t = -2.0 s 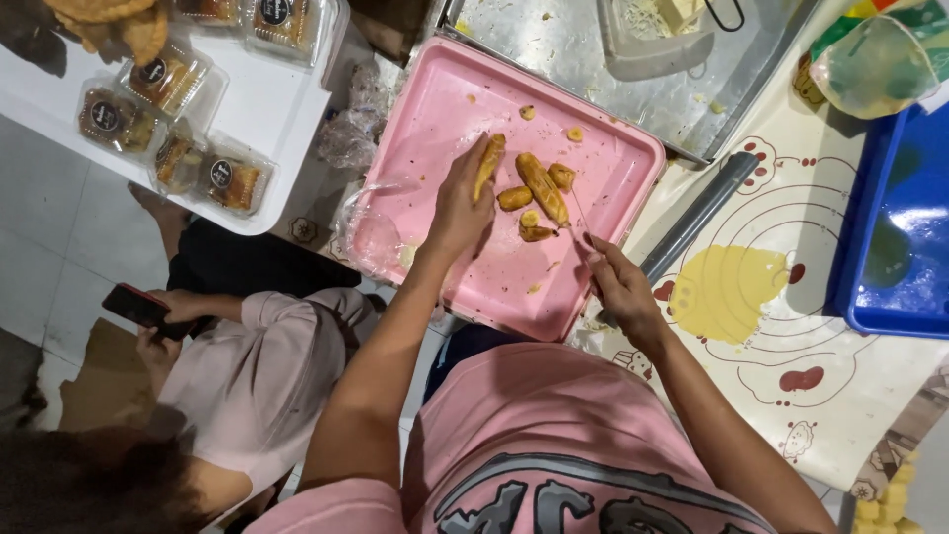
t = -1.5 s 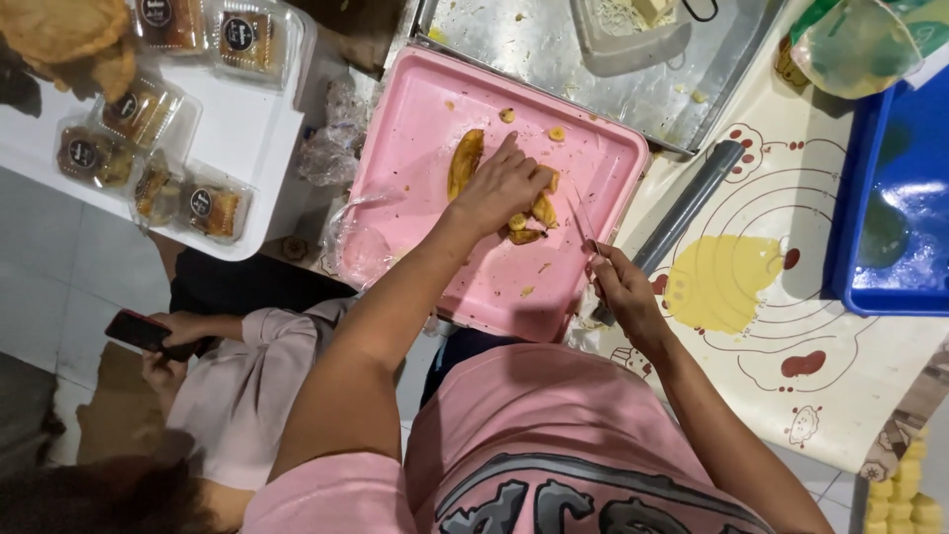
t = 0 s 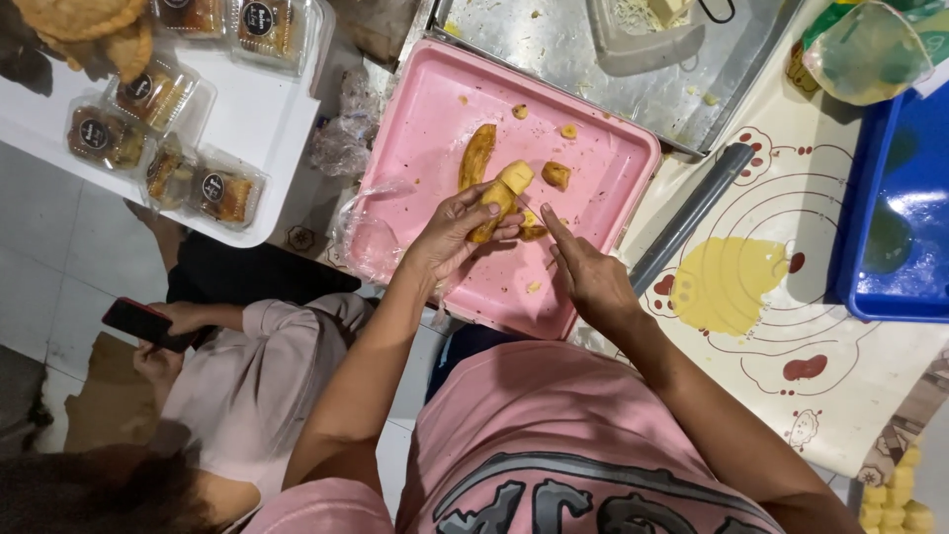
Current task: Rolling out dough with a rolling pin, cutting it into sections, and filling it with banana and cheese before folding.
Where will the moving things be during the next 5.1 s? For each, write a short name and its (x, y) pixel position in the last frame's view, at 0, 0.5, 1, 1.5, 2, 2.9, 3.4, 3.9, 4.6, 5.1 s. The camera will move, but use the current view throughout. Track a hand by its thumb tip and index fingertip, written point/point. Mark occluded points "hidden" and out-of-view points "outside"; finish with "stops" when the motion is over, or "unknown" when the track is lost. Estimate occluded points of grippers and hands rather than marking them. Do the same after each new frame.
yellow-handled knife: (543, 220) (535, 216) (533, 211) (533, 205) (517, 221) (548, 223) (550, 210) (544, 215) (511, 220) (512, 215)
curved peeled banana: (476, 156) (476, 156) (476, 156) (476, 156) (476, 156) (476, 156) (476, 156) (479, 159) (471, 191) (471, 192)
left hand: (495, 213)/(499, 189) (490, 206)/(494, 182) (495, 201)/(500, 176) (489, 200)/(497, 177) (483, 214)/(491, 174) (501, 229)/(495, 191) (480, 192)/(460, 187) (482, 185)/(457, 161) (474, 206)/(472, 181) (472, 209)/(468, 179)
right hand: (555, 250)/(543, 209) (549, 246)/(537, 206) (545, 237)/(533, 196) (547, 230)/(532, 190) (531, 248)/(513, 208) (557, 242)/(546, 206) (561, 241)/(551, 206) (562, 246)/(549, 214) (527, 246)/(510, 208) (526, 242)/(510, 205)

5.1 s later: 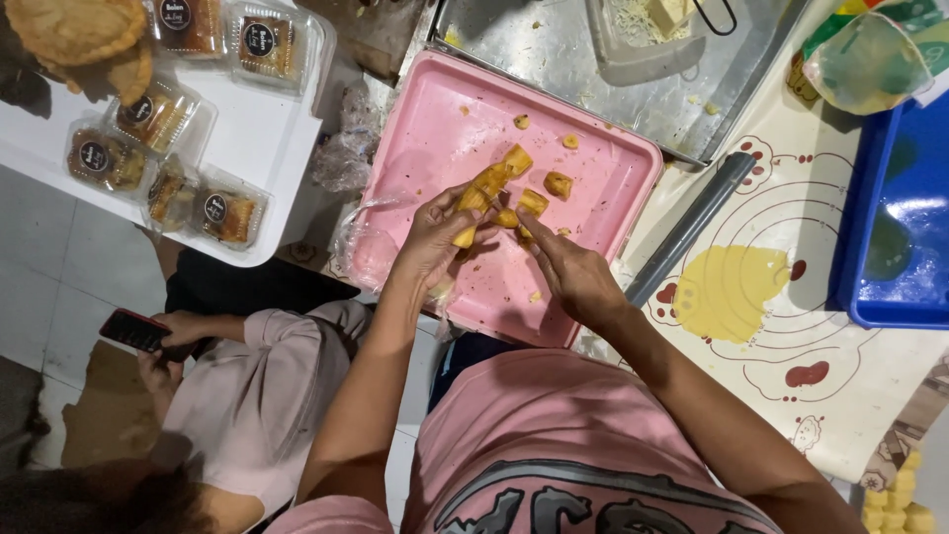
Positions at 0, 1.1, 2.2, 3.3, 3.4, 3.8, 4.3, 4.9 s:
yellow-handled knife: (517, 223) (597, 216) (489, 199) (491, 194) (489, 192) (493, 191) (480, 217) (470, 216)
curved peeled banana: (477, 200) (535, 233) (475, 190) (462, 183) (461, 181) (452, 183) (441, 187) (440, 190)
left hand: (476, 215)/(472, 186) (542, 278)/(539, 193) (477, 209)/(476, 168) (470, 196)/(467, 156) (466, 194)/(464, 158) (458, 190)/(459, 160) (439, 205)/(452, 161) (441, 211)/(454, 163)
right hand: (532, 249)/(516, 212) (567, 231)/(562, 225) (513, 236)/(497, 203) (512, 233)/(498, 197) (511, 228)/(497, 193) (506, 215)/(492, 181) (493, 241)/(476, 207) (483, 243)/(463, 213)

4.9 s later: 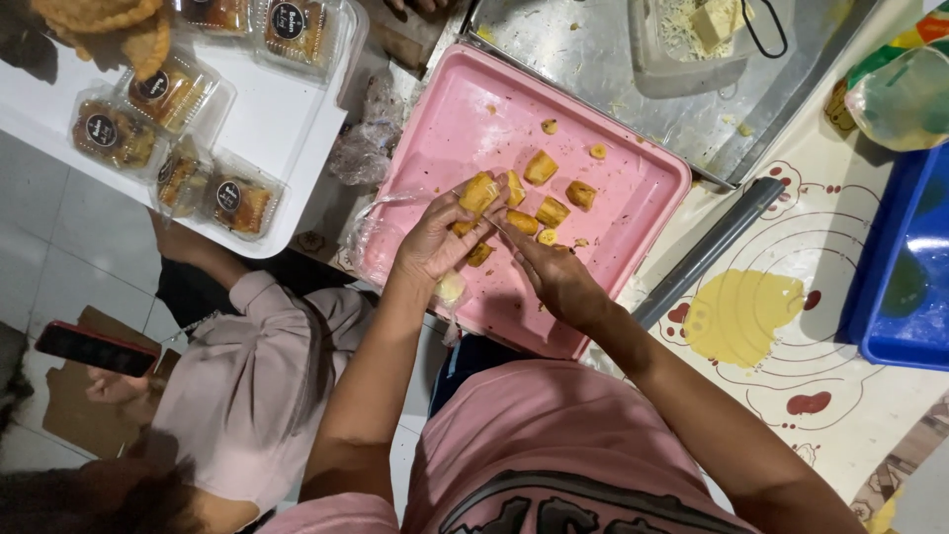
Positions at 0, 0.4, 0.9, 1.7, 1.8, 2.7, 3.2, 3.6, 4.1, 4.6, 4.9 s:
yellow-handled knife: (500, 228) (519, 225) (523, 288) (519, 298) (517, 298) (524, 291) (492, 273) (510, 292) (546, 315) (619, 307) (610, 318)
cut banana chunk: (552, 212) (552, 212) (552, 212) (552, 212) (552, 212) (552, 212) (552, 212) (569, 202) (583, 228) (600, 260) (602, 303)
left hand: (471, 220)/(488, 172) (480, 203)/(460, 171) (467, 212)/(467, 163) (441, 252)/(444, 223) (450, 255)/(451, 228) (448, 135)/(436, 120) (467, 121)/(456, 99) (524, 194)/(534, 188) (533, 201)/(542, 202) (530, 235)/(523, 227) (538, 263)/(546, 249)
right hand: (510, 257)/(493, 224) (537, 253)/(527, 224) (552, 304)/(535, 279) (552, 316)/(537, 294) (546, 320)/(536, 295) (584, 319)/(574, 304) (524, 288)/(512, 262) (547, 301)/(544, 281) (586, 341)/(586, 321) (618, 344)/(615, 331) (623, 356)/(611, 333)

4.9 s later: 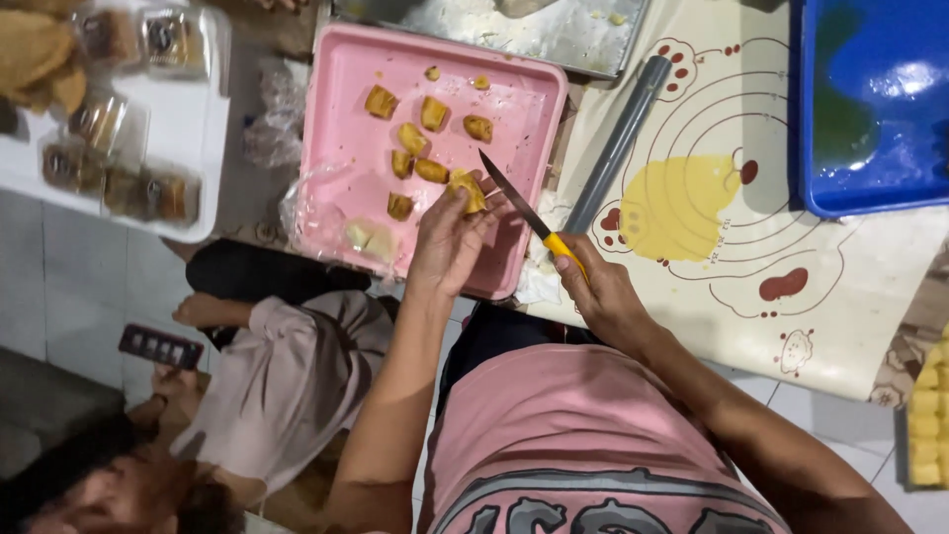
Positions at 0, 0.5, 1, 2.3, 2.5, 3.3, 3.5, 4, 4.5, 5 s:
yellow-handled knife: (540, 225) (530, 240) (525, 253) (504, 263) (500, 259) (449, 196) (434, 178) (399, 132) (418, 118) (414, 110)
cut banana chunk: (466, 191) (464, 242) (447, 265) (403, 286) (395, 283) (302, 132) (288, 97) (205, 34) (210, 46) outside
left hand: (462, 195)/(470, 181) (467, 223)/(471, 207) (481, 236)/(482, 211) (459, 241)/(465, 226) (462, 239)/(463, 225) (405, 159)/(414, 152) (395, 142)/(408, 129) (336, 102)/(347, 86) (326, 108)/(326, 100) (310, 69)/(308, 58)
right hand: (560, 257)/(549, 241) (555, 277)/(544, 254) (556, 295)/(543, 265) (531, 294)/(516, 256) (530, 292)/(514, 253) (457, 225)/(444, 192) (447, 208)/(438, 182) (392, 157)/(396, 137) (423, 134)/(416, 104) outside

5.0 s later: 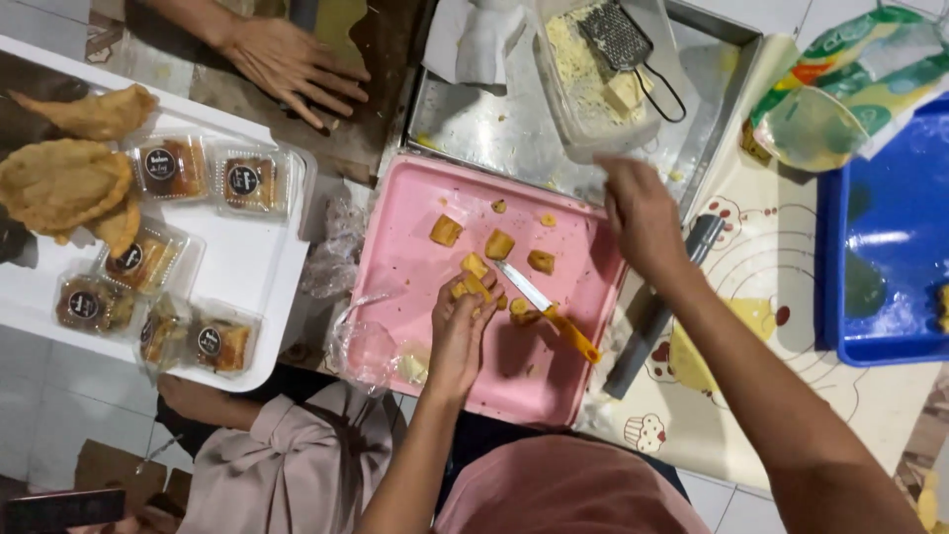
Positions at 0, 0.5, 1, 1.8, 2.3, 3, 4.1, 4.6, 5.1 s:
cut banana chunk: (472, 286) (456, 266) (452, 259) (548, 86) (585, 81) (590, 62) (535, 55) (540, 67) (597, 62)
left hand: (482, 296)/(467, 272) (460, 276)/(464, 259) (456, 269)/(464, 247) (552, 72)/(548, 77) (605, 72)/(596, 70) (582, 47)/(595, 53) (537, 37)/(540, 53) (536, 54)/(543, 62) (585, 59)/(600, 59)
right hand: (607, 188)/(600, 163) (584, 71)/(583, 39) (555, 90)/(535, 48) (592, 82)/(598, 46) (616, 87)/(615, 56) (627, 61)/(620, 46) (572, 106)/(572, 90) (603, 70)/(613, 52) (634, 49)/(639, 38)

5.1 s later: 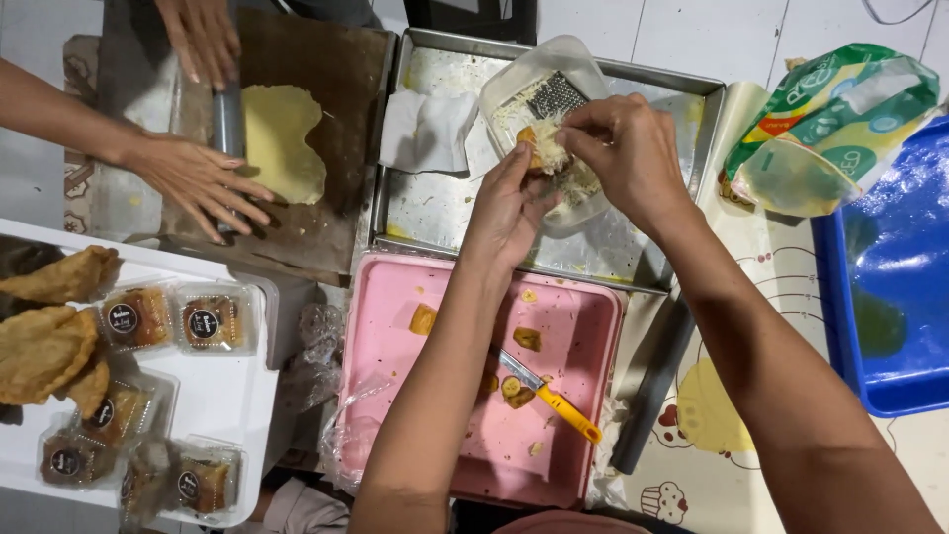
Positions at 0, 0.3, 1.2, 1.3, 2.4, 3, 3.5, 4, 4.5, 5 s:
cut banana chunk: (535, 148) (536, 148) (537, 148) (541, 142) (537, 147) (496, 156) (498, 157) (518, 162) (524, 168) (538, 165)
left hand: (524, 148)/(539, 145) (522, 142)/(543, 152) (521, 139)/(541, 141) (522, 134)/(542, 147) (527, 144)/(540, 146) (493, 146)/(498, 153) (495, 154)/(503, 157) (507, 157)/(521, 165) (512, 158)/(528, 173) (525, 150)/(544, 162)
right hand: (564, 139)/(567, 128) (562, 154)/(552, 126) (595, 138)/(588, 105) (586, 132)/(576, 123) (560, 135)/(562, 140) (557, 178)/(556, 178) (545, 144)/(546, 137) (556, 151)/(530, 118) (598, 160)/(590, 117) (594, 132)/(580, 104)

